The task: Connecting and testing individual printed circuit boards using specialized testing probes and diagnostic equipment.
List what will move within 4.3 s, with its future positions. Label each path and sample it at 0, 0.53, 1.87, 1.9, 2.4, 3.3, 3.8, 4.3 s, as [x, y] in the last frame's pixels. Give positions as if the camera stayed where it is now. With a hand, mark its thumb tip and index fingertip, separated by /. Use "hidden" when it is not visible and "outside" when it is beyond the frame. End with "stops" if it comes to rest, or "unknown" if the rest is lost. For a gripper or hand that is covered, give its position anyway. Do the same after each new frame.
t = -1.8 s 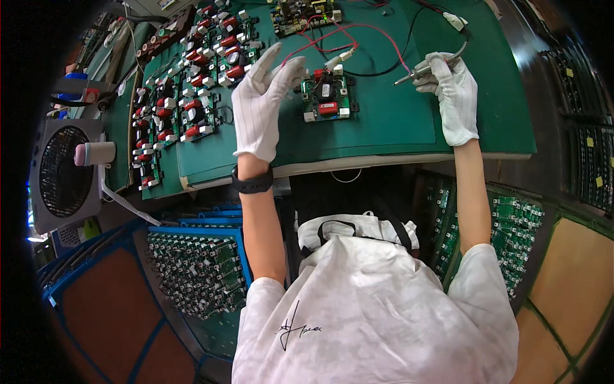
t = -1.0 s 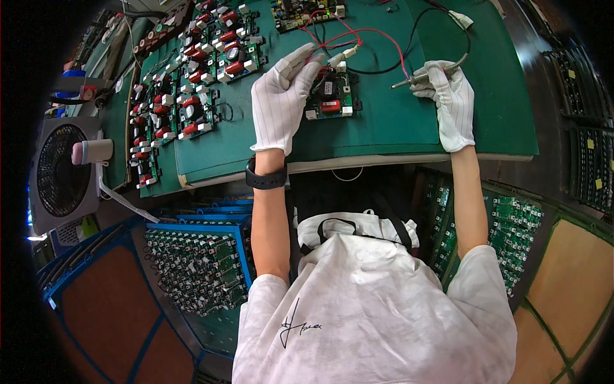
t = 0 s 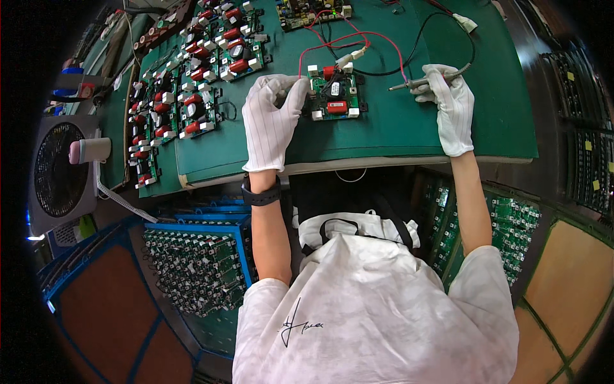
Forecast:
grey oscilloscope probe: [424, 82] [424, 81] [382, 72] [384, 70] [392, 93] [387, 99] [394, 104] [399, 87]
red test lead with clip: [347, 36] [352, 34] [335, 20] [336, 16] [343, 37] [347, 37] [349, 44] [345, 41]
left hand: [306, 84]/[298, 82] [308, 84]/[301, 81] [308, 88]/[304, 81] [307, 85]/[304, 79] [322, 107]/[318, 96] [314, 96]/[311, 92] [323, 103]/[319, 92] [319, 102]/[313, 99]
right hand: [431, 70]/[424, 68] [430, 72]/[423, 72] [385, 73]/[378, 67] [385, 71]/[378, 65] [392, 93]/[386, 88] [388, 95]/[380, 94] [397, 100]/[390, 101] [406, 82]/[398, 81]

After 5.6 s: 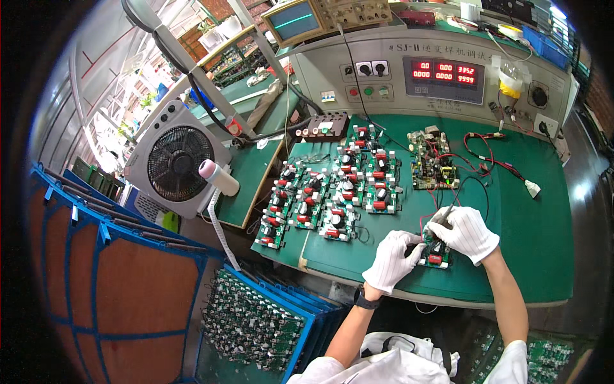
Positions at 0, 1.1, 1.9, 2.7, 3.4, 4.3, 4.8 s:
grey oscilloscope probe: [440, 220] [461, 253] [446, 245] [448, 242] [449, 243] [491, 241] [521, 228]
red test lead with clip: [427, 215] [446, 211] [444, 213] [443, 212] [442, 212] [468, 216] [481, 243]
left hand: [422, 246]/[418, 242] [420, 241]/[415, 237] [422, 247]/[419, 241] [422, 245]/[420, 239] [421, 246]/[419, 239] [456, 239]/[453, 235] [448, 252]/[443, 233]
right hand: [433, 229]/[439, 225] [448, 250]/[449, 248] [438, 254]/[437, 251] [436, 253]/[441, 249] [438, 252]/[441, 249] [506, 216]/[494, 230] [488, 224]/[491, 211]

